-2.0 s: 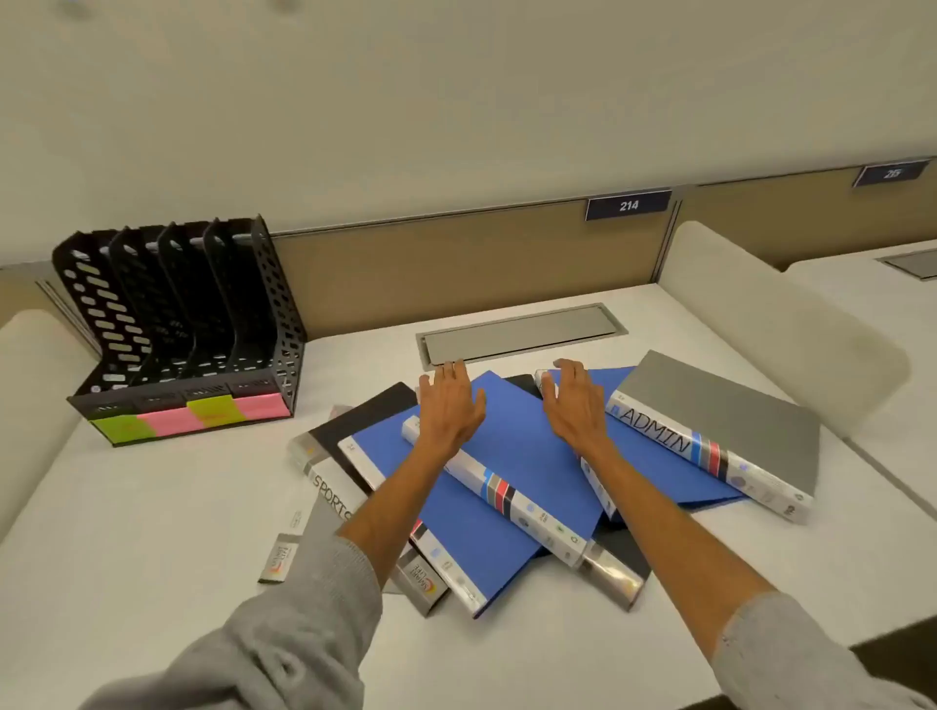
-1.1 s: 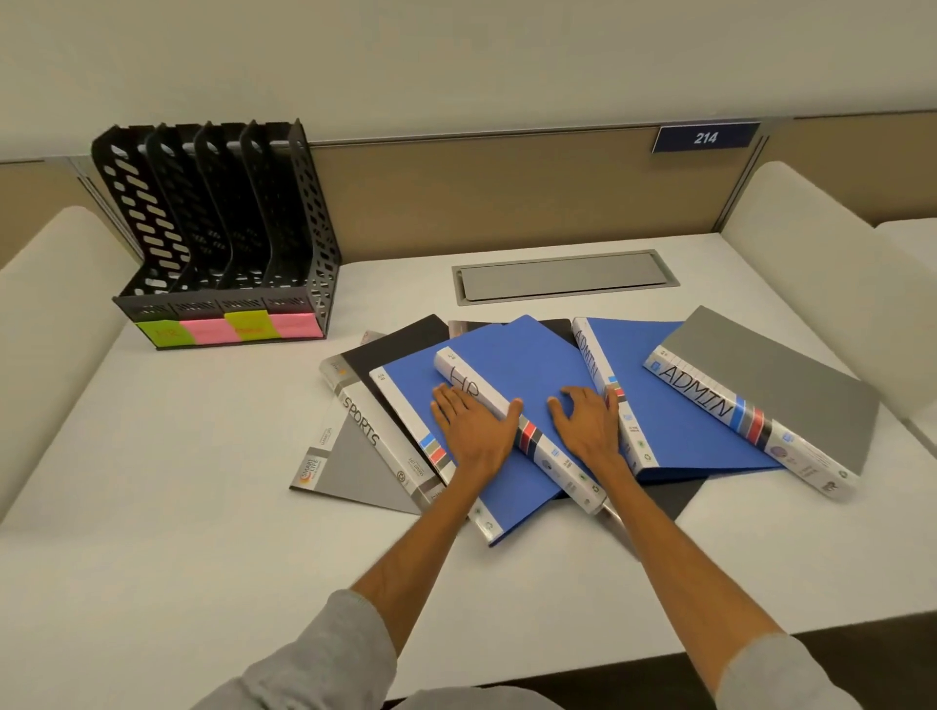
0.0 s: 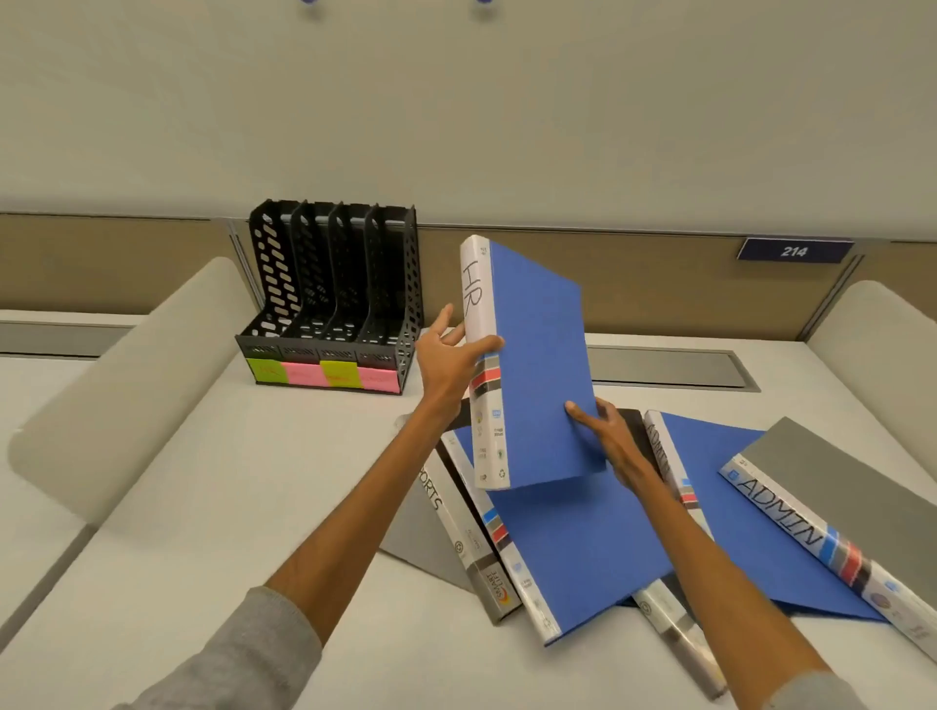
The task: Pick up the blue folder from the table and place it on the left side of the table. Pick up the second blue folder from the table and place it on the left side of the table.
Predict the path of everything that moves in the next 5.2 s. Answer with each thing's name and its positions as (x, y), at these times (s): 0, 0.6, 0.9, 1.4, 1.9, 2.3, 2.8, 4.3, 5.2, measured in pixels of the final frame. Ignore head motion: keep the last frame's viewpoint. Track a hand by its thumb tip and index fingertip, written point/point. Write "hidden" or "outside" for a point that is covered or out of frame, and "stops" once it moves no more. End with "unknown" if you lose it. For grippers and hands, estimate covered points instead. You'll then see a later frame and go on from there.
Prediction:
blue HR folder: (530, 366) (393, 352) (333, 381) (232, 462) (211, 500) (207, 506) (186, 503) stops
blue HR folder: (574, 534) (574, 534) (574, 534) (574, 534) (574, 534) (574, 534) (574, 534) (541, 512) (568, 496)
left hand: (502, 340)/(454, 312) (368, 328)/(363, 313) (253, 369)/(256, 362) (140, 458)/(150, 457) (136, 490)/(130, 476) (142, 495)/(134, 471) (220, 483)/(224, 479) (503, 499)/(478, 490) (514, 468)/(505, 479)
right hand: (567, 408)/(583, 401) (426, 400)/(437, 409) (379, 412)/(407, 408) (262, 497)/(306, 487) (228, 521)/(274, 525) (225, 522)/(276, 522) (296, 490)/(314, 492) (601, 496)/(639, 484) (604, 495)/(634, 496)

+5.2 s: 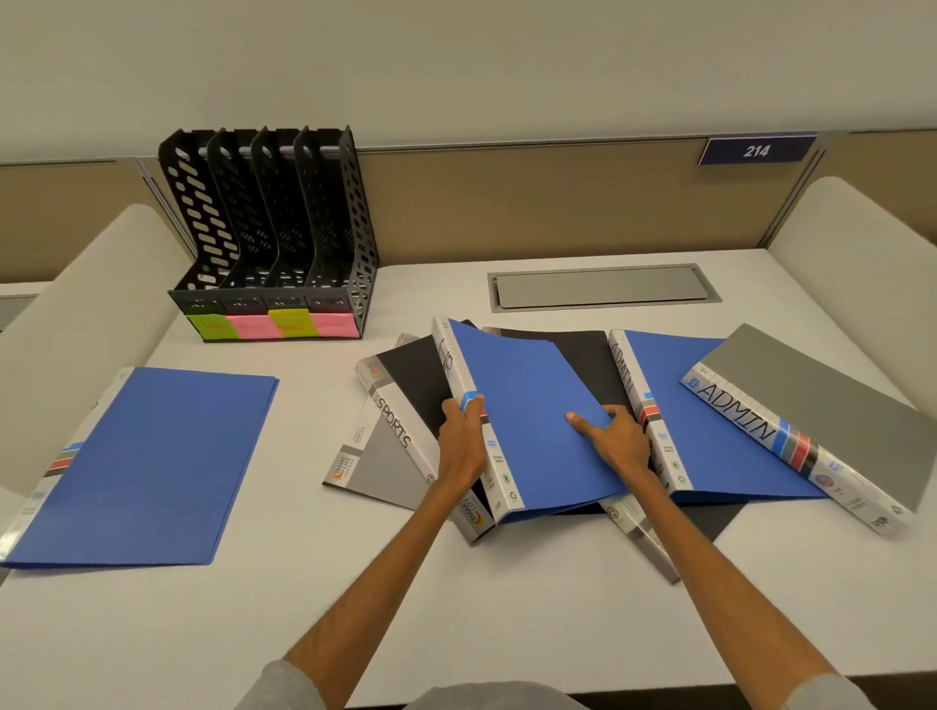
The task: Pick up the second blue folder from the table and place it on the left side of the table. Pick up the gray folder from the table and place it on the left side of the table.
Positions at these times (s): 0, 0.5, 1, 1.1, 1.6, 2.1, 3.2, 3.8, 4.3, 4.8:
blue HR folder: (530, 417) (551, 367) (564, 340) (549, 342) (419, 370) (237, 417) (162, 458) (142, 462) stops
gray SPORTS folder: (373, 457) (373, 457) (373, 457) (373, 457) (373, 457) (373, 457) (373, 457) (373, 457) (411, 438) (387, 375)
left hand: (479, 398)/(472, 410) (542, 342)/(518, 333) (585, 337)/(545, 307) (556, 337)/(527, 316) (340, 370)/(344, 363) (139, 435)/(121, 419) (113, 459)/(127, 438) (362, 453)/(332, 447) (411, 443)/(379, 428) (386, 387)/(368, 370)
right hand: (571, 415)/(602, 413) (572, 391)/(579, 406) (571, 387)/(570, 401) (565, 389)/(571, 401) (476, 381)/(508, 380) (282, 430)/(327, 419) (211, 480)/(238, 461) (397, 465)/(417, 437) (445, 442)/(471, 426) (449, 410)/(475, 397)

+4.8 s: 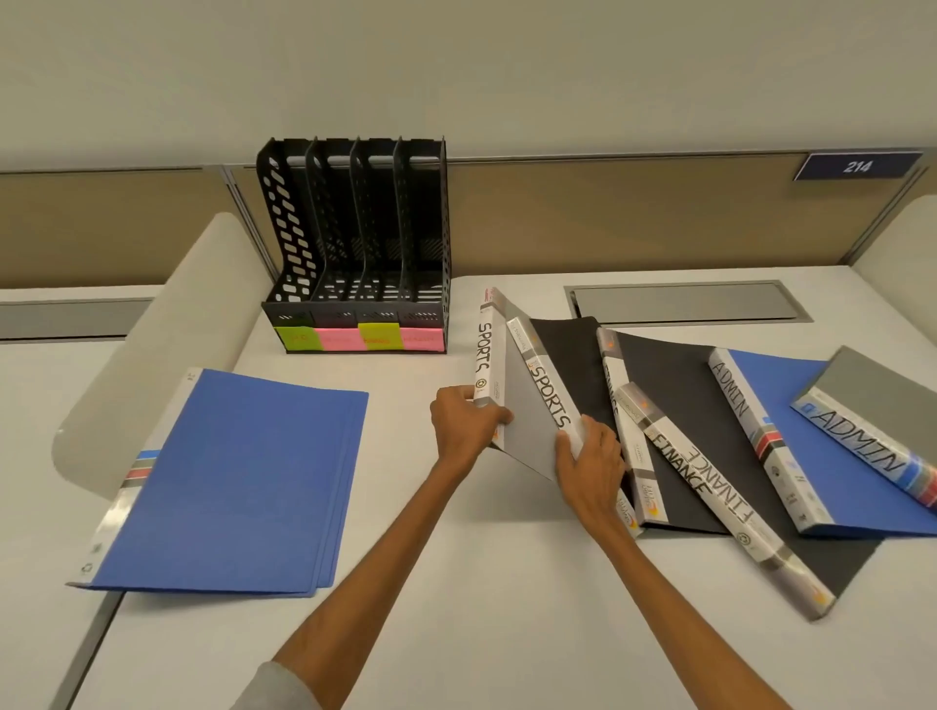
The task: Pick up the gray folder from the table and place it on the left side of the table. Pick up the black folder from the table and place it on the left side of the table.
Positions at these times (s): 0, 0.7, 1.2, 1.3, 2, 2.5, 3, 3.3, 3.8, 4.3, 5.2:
gray SPORTS folder: (520, 403) (451, 294) (503, 275) (505, 280) (466, 382) (385, 462) (370, 482) (369, 480) (361, 489) stops
left hand: (512, 414)/(490, 395) (454, 348)/(447, 331) (517, 340)/(509, 329) (516, 342)/(509, 329) (408, 456)/(393, 433) (301, 509)/(287, 503) (295, 550)/(268, 530) (303, 558)/(289, 522) (369, 543)/(373, 505) (529, 499)/(498, 468) (594, 459)/(557, 446)
right hand: (562, 435)/(585, 422) (481, 367)/(474, 372) (513, 361)/(496, 365) (517, 363)/(502, 365) (497, 435)/(537, 421) (409, 508)/(463, 492) (395, 536)/(447, 508) (397, 537)/(433, 506) (452, 525)/(486, 494) (571, 478)/(594, 459) (609, 463)/(600, 451)

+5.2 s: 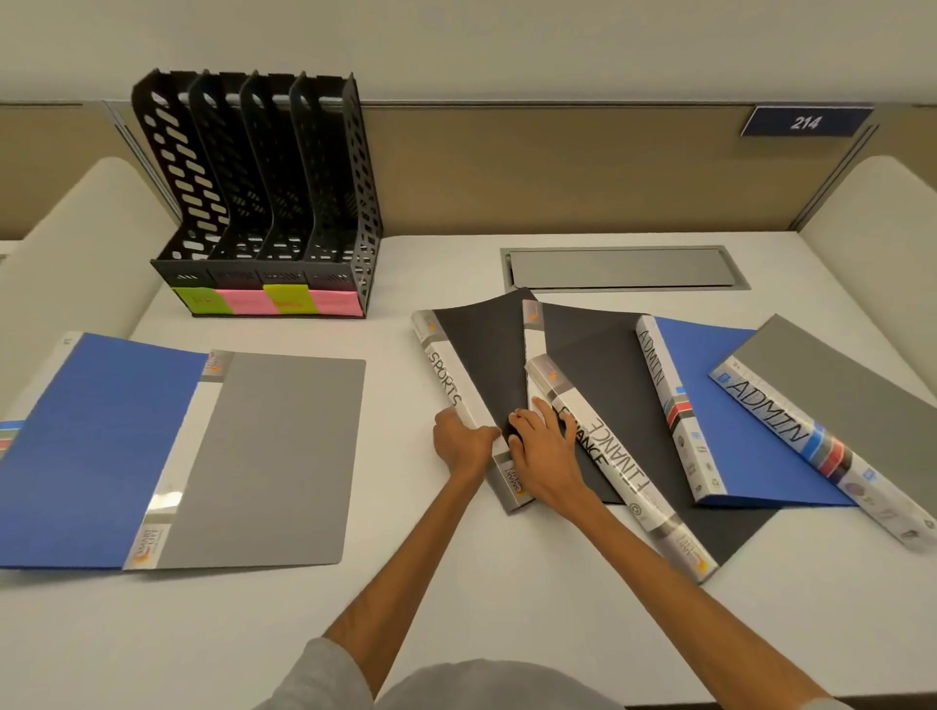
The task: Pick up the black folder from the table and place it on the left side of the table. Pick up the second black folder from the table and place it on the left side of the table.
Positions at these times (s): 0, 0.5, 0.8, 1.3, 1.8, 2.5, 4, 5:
black SPORTS folder: (480, 373) (480, 349) (468, 316) (423, 276) (420, 285) (332, 410) (264, 460) (254, 468)
left hand: (500, 430)/(466, 416) (485, 364)/(456, 344) (461, 325)/(443, 300) (408, 291)/(390, 247) (403, 310)/(384, 265) (248, 402)/(238, 397) (192, 468)/(167, 432) (380, 461)/(383, 448)
right hand: (516, 434)/(511, 421) (501, 394)/(498, 375) (481, 353)/(488, 331) (441, 323)/(441, 338) (429, 335)/(424, 352) (356, 424)/(409, 418) (294, 490)/(346, 457) (457, 460)/(475, 439)

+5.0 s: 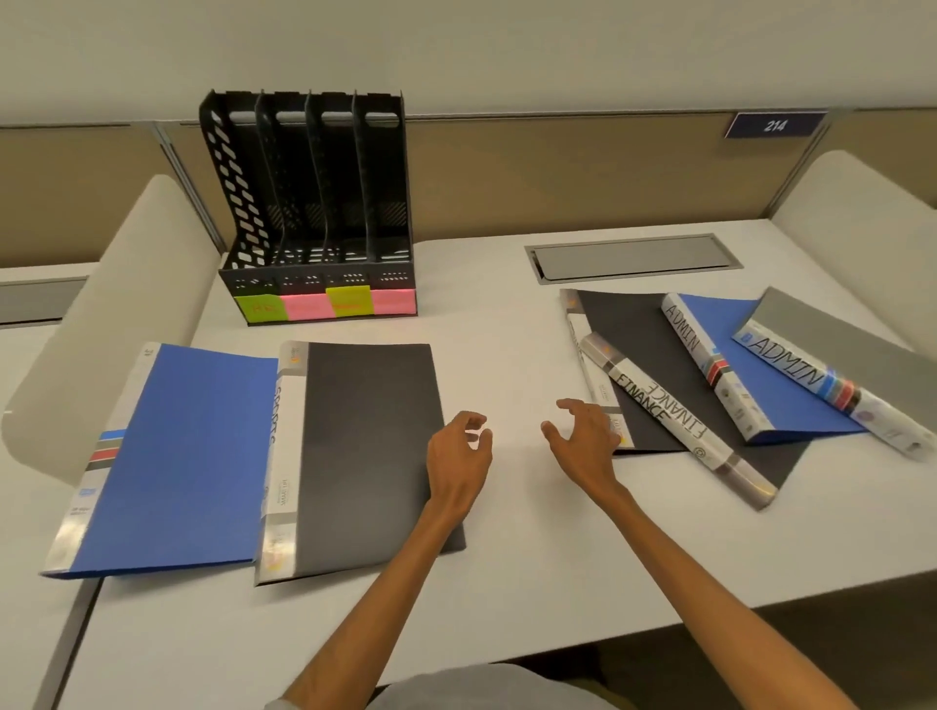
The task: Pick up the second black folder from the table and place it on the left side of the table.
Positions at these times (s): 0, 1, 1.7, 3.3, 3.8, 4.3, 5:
black FINANCE folder: (622, 344) (622, 344) (636, 350) (723, 234) (688, 253) (638, 283) (513, 401)
left hand: (488, 429)/(485, 419) (646, 408)/(595, 398) (641, 382)/(617, 384) (786, 285)/(751, 262) (763, 291)/(730, 270) (697, 326)/(670, 304) (468, 434)/(436, 413)
right hand: (547, 425)/(557, 407) (649, 410)/(668, 374) (659, 394)/(672, 364) unknown

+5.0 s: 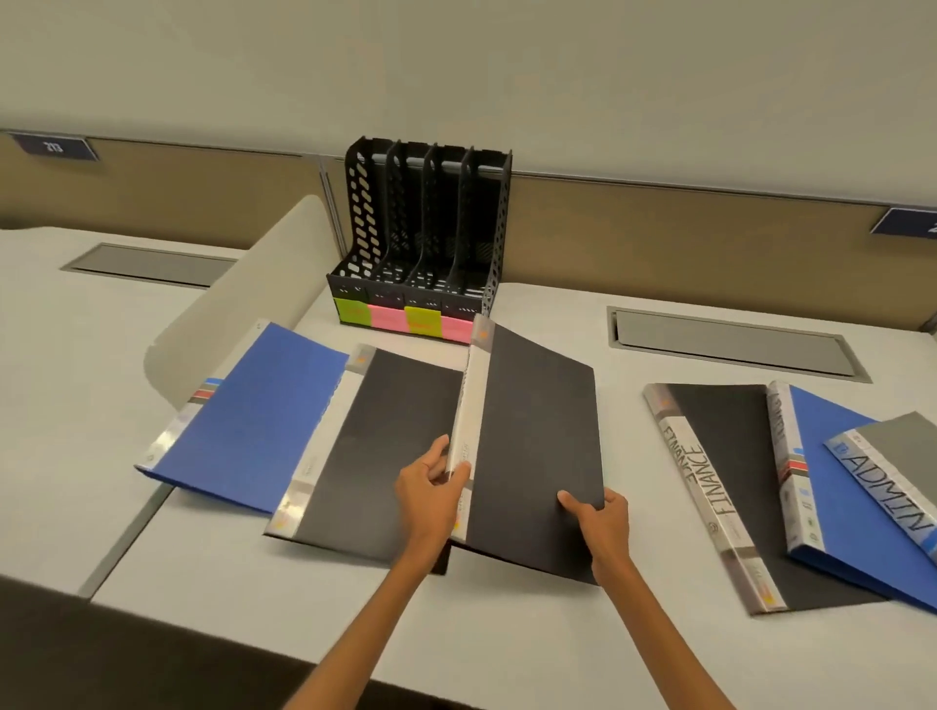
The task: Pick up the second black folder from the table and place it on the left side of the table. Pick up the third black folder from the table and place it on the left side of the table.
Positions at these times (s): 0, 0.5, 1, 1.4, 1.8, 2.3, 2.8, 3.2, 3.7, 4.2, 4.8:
black FINANCE folder: (530, 451) (496, 474) (491, 473) stops
black FINANCE folder: (735, 490) (735, 490) (735, 490) (735, 490) (735, 490) (735, 490) (728, 474) (746, 451) (724, 374) (760, 341) (813, 323)
left hand: (465, 466)/(445, 438) (437, 515)/(415, 467) (432, 520)/(413, 472) (462, 534)/(458, 478) (567, 552)/(569, 521) (734, 553)/(688, 540) (774, 552)/(724, 533) (769, 497)/(727, 473) (773, 420)/(742, 398) (838, 409)/(810, 388) (851, 432)/(827, 419)
right hand: (558, 493)/(587, 489) (523, 522)/(568, 512) (520, 526)/(570, 509) (554, 535)/(592, 519) (663, 553)/(693, 542) (778, 568)/(796, 560) (781, 572)/(786, 566) (782, 542)/(773, 525) (750, 459)/(751, 446) (767, 432)/(744, 430) (791, 422)/(790, 411)

